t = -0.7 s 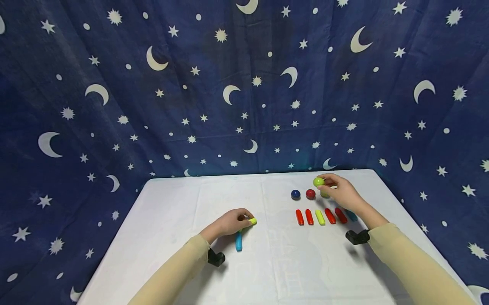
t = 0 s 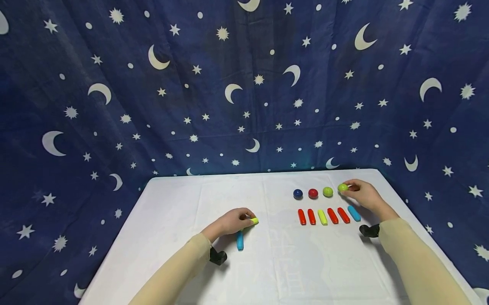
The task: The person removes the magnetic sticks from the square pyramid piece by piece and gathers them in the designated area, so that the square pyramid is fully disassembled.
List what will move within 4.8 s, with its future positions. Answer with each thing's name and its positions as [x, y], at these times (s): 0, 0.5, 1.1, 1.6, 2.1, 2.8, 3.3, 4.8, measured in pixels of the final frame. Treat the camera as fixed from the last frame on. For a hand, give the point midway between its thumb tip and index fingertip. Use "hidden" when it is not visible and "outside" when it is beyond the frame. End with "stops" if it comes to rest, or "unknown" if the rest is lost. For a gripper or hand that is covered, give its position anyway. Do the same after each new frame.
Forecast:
yellow magnetic stick: [251, 222] [252, 222] [252, 221] [251, 223] [266, 222] [267, 222] [288, 204] [367, 211]
lime green magnetic ball: hidden hidden hidden [240, 226] [254, 220] stops
light blue magnetic stick: [241, 241] [241, 241] [241, 241] [241, 241] [250, 234] stops
left hand: [256, 222] [256, 222] [255, 221] [240, 224] [259, 221] stops
right hand: [346, 189] [346, 192] [346, 189] [332, 175] [271, 217] [268, 224] [289, 204] [369, 209]

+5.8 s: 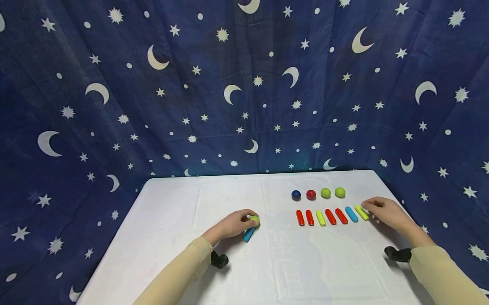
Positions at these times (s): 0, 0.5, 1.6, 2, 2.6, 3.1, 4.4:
lime green magnetic ball: [254, 220] [259, 224] [258, 223] [258, 222] [260, 223] [281, 206] [354, 191]
left hand: [260, 222] [257, 223] [252, 232] stops
right hand: [366, 205] [329, 191] [259, 225] [259, 224] [261, 226] [283, 208] [359, 190]

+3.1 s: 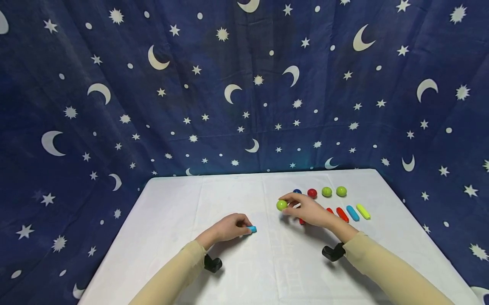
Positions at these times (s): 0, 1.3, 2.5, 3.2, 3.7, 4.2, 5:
lime green magnetic ball: [282, 205] [356, 190] stops
right hand: [283, 207] [360, 189] [360, 193] stops

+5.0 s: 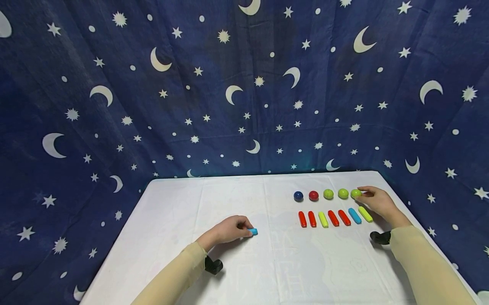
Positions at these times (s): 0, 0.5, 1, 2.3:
light blue magnetic stick: [251, 232] [250, 232] [255, 231] [291, 220]
left hand: [254, 234] [255, 234] [258, 233] [292, 219]
right hand: [362, 195] [367, 189] [357, 185] [314, 241]

